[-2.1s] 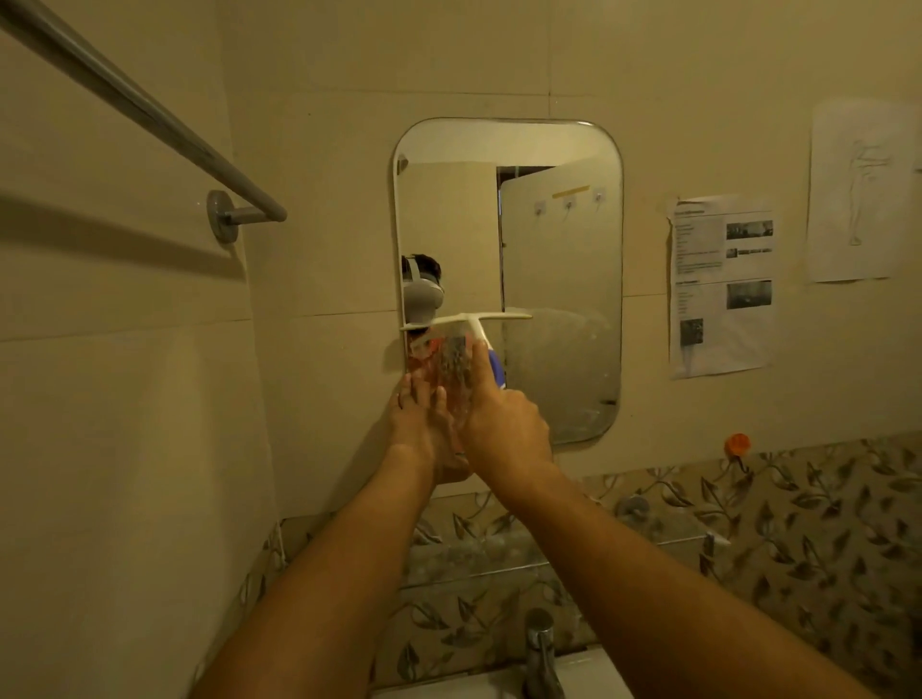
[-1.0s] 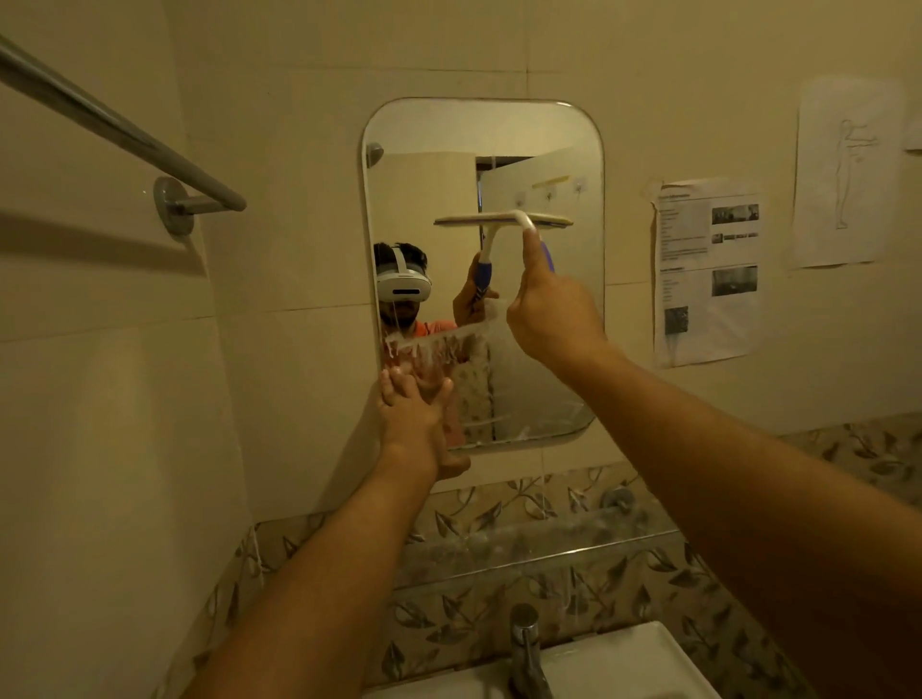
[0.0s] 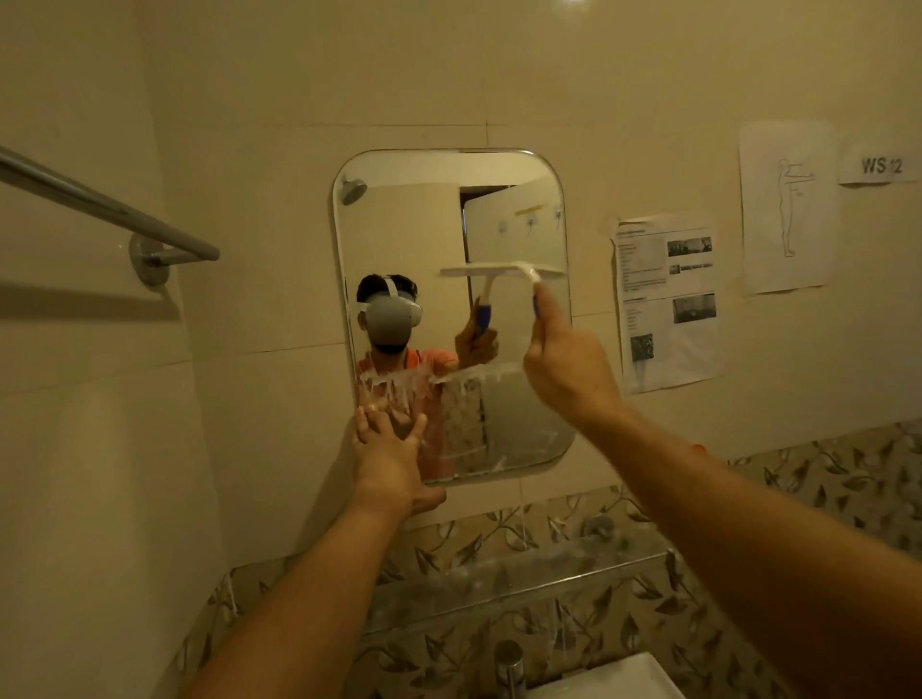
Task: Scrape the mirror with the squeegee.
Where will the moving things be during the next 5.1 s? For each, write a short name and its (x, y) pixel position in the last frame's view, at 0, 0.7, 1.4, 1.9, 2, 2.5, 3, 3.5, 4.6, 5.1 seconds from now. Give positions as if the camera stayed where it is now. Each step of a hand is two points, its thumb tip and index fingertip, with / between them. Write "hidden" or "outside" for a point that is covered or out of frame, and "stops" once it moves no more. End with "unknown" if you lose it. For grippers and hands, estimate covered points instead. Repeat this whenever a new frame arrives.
white squeegee with blue handle: (533, 277) (544, 231) (573, 346) (578, 244) (579, 264) (581, 375) (596, 379) (585, 375) (516, 287) (507, 339)
right hand: (538, 318)/(542, 269) (547, 283)/(554, 223) (576, 399)/(585, 335) (578, 299)/(588, 242) (579, 320)/(590, 264) (571, 428)/(591, 374) (592, 425)/(604, 380) (569, 427)/(596, 382) (525, 344)/(531, 284) (510, 412)/(520, 343)

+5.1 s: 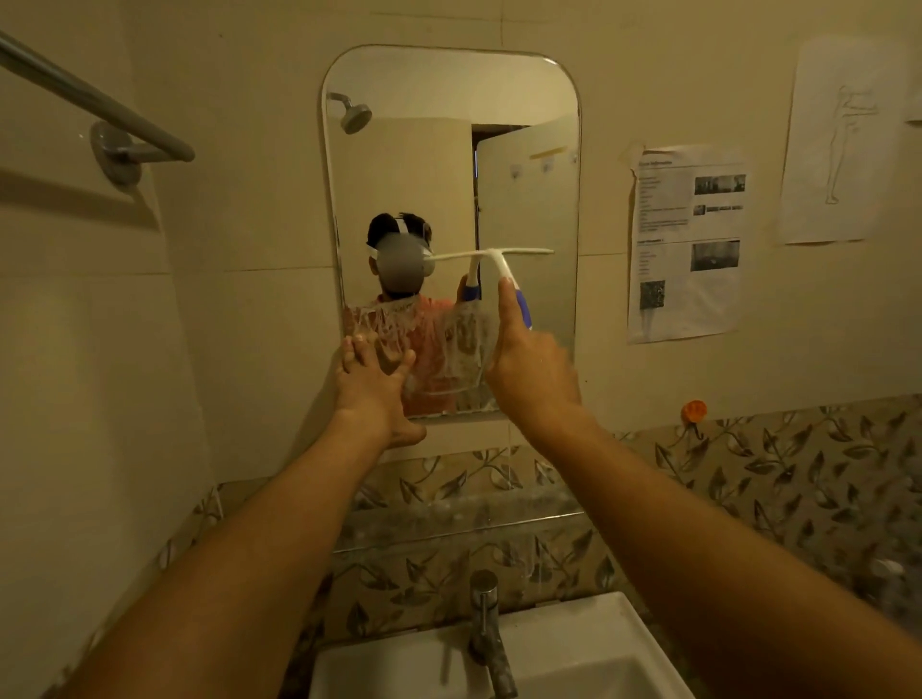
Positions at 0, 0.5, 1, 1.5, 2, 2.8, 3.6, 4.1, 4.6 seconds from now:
white squeegee with blue handle: (503, 268) (503, 361) (557, 211) (550, 276) (540, 378) (414, 227) (444, 358) (381, 193) (385, 329)
left hand: (426, 423)/(409, 343) (411, 432)/(407, 352) (413, 431)/(407, 351) (412, 433)/(405, 352) (410, 433)/(405, 354) (403, 441)/(402, 357) (413, 464)/(394, 384) (426, 465)/(403, 401) (432, 469)/(398, 389)
right hand: (500, 348)/(516, 273) (502, 446)/(515, 372) (557, 267)/(572, 203) (543, 344)/(561, 278) (541, 443)/(559, 378) (435, 306)/(430, 229) (460, 435)/(466, 359) (399, 269)/(400, 187) (412, 413)/(403, 340)

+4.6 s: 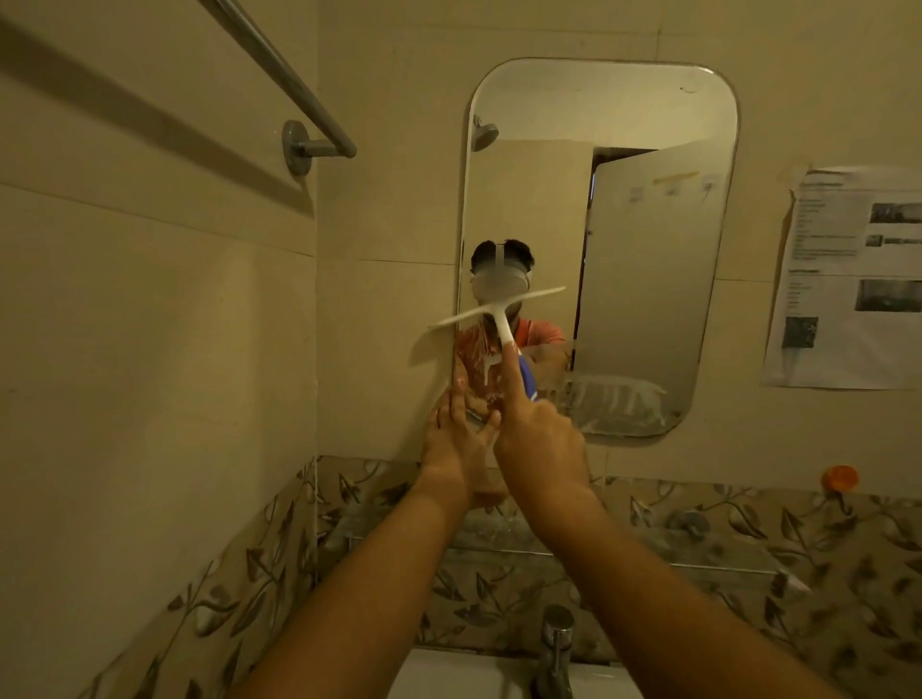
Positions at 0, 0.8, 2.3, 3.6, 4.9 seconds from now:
white squeegee with blue handle: (503, 326) (512, 383) (510, 394) (577, 258) (696, 331)
left hand: (523, 481)/(497, 393) (439, 339)/(477, 289) (457, 353)/(474, 296) (459, 346)/(475, 297) (484, 378)/(474, 304)
right hand: (517, 416)/(521, 338) (539, 472)/(542, 397) (574, 446)/(541, 395) (574, 337)/(594, 268) (680, 389)/(719, 338)

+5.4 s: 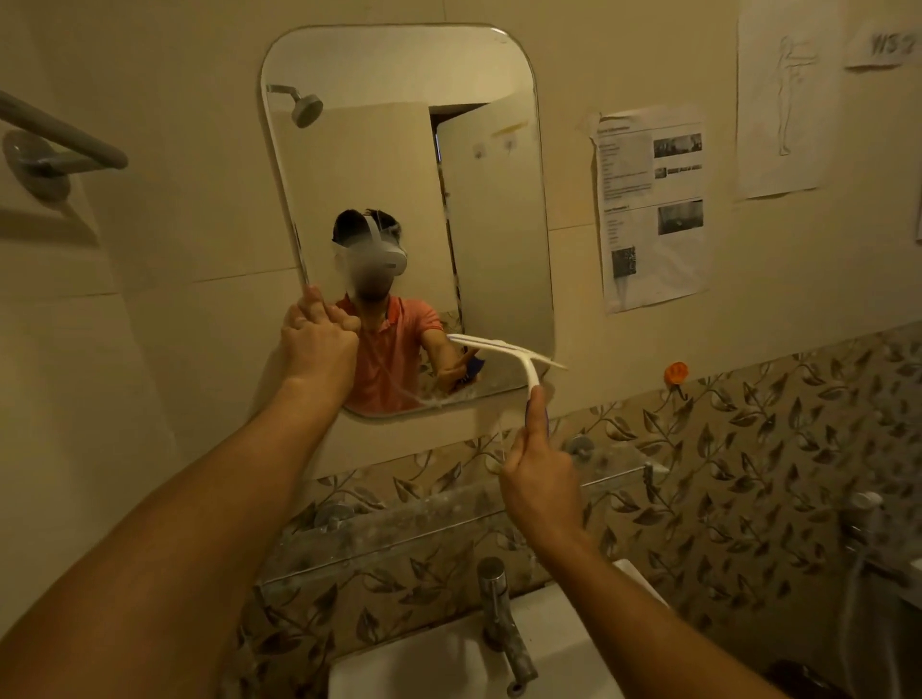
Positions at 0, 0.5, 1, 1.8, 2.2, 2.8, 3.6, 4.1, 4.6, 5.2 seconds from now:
white squeegee with blue handle: (532, 372) (497, 403) (518, 386) (446, 346) (472, 421) (461, 262) (356, 129) (386, 327) (383, 242) (329, 62)
left hand: (349, 359)/(332, 307) (351, 355)/(333, 307) (344, 356)/(329, 307) (343, 359)/(330, 302) (348, 356)/(333, 314) (335, 357)/(326, 298) (349, 385)/(329, 300) (258, 315)/(280, 239) (274, 298)/(297, 235) (268, 303)/(297, 241)
right hand: (521, 433)/(545, 381) (484, 457)/(509, 411) (499, 434)/(529, 397) (476, 418)/(474, 351) (506, 508)/(496, 442) (477, 347)/(486, 269) (360, 231)/(368, 132) (409, 429)/(400, 342) (392, 312)/(396, 244) (353, 167)/(343, 63)

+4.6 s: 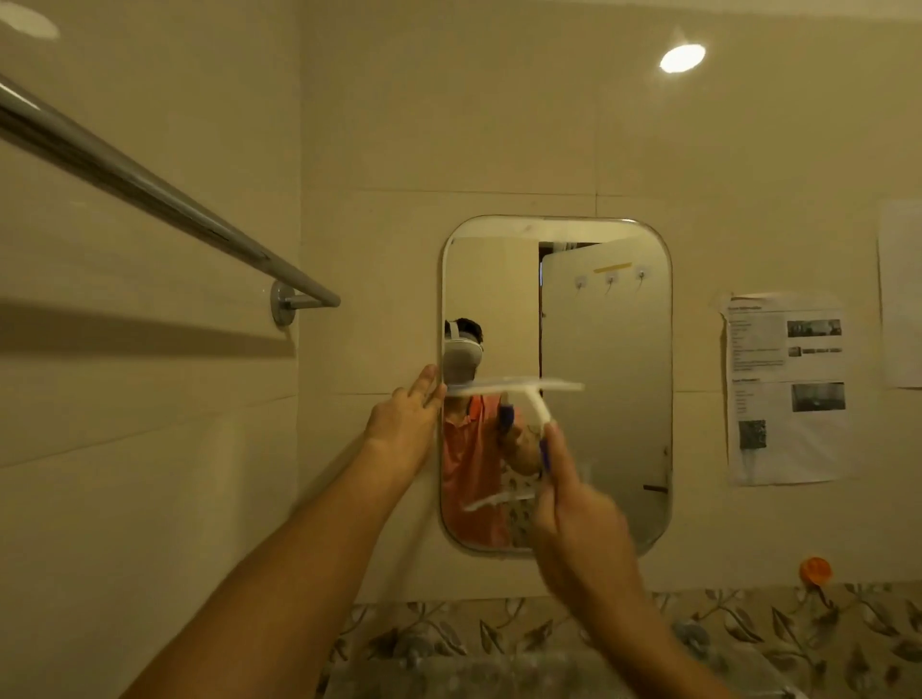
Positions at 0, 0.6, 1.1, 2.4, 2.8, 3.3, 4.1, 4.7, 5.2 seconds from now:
white squeegee with blue handle: (539, 405) (514, 256) (508, 450) (567, 342) (568, 502) (640, 251) (631, 416) (681, 321) (667, 298)
left hand: (416, 421)/(445, 370) (410, 425)/(443, 373) (404, 408)/(446, 346) (437, 420)/(452, 360) (451, 430)/(454, 360) (455, 424)/(456, 361) (454, 429)/(452, 363) (452, 417)/(454, 361) (451, 425)/(453, 363)
right hand: (537, 470)/(550, 409) (514, 331)/(525, 257) (512, 557)/(520, 473) (563, 408)/(579, 339) (576, 599)/(591, 513) (641, 281)/(641, 253) (628, 478)/(646, 412) (679, 349)/(681, 313) (661, 341)/(677, 283)

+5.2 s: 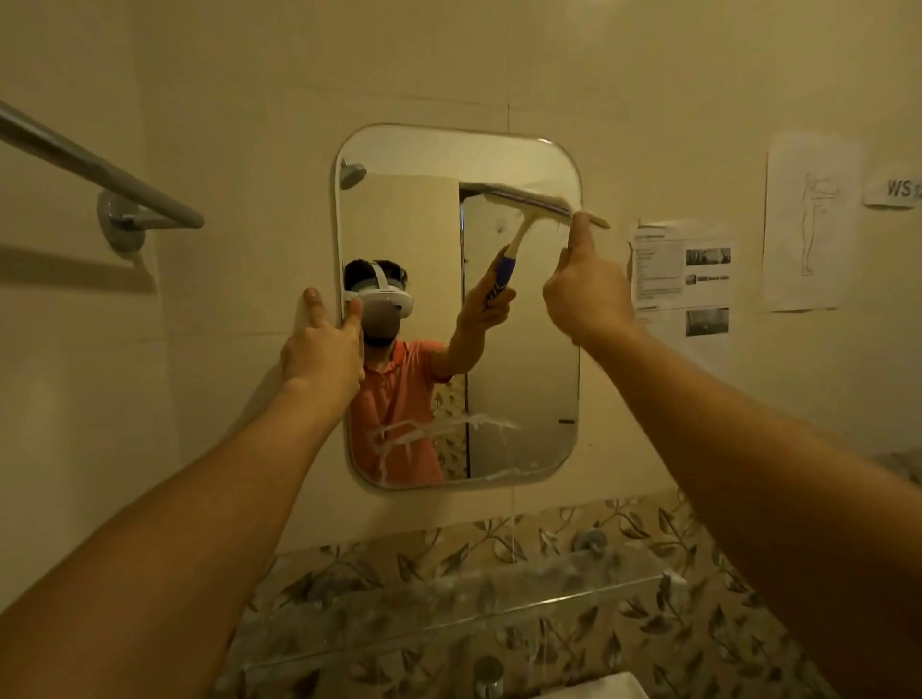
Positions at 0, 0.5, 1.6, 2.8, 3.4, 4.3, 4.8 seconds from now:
white squeegee with blue handle: (573, 218) (531, 432) (523, 252) (370, 440) (482, 493) (453, 463) (531, 415)
right hand: (567, 264)/(584, 201) (518, 503)/(547, 442) (513, 320)/(538, 253) (431, 501)/(393, 441) (541, 573)/(511, 506) (510, 545)/(489, 488) (540, 501)/(556, 435)

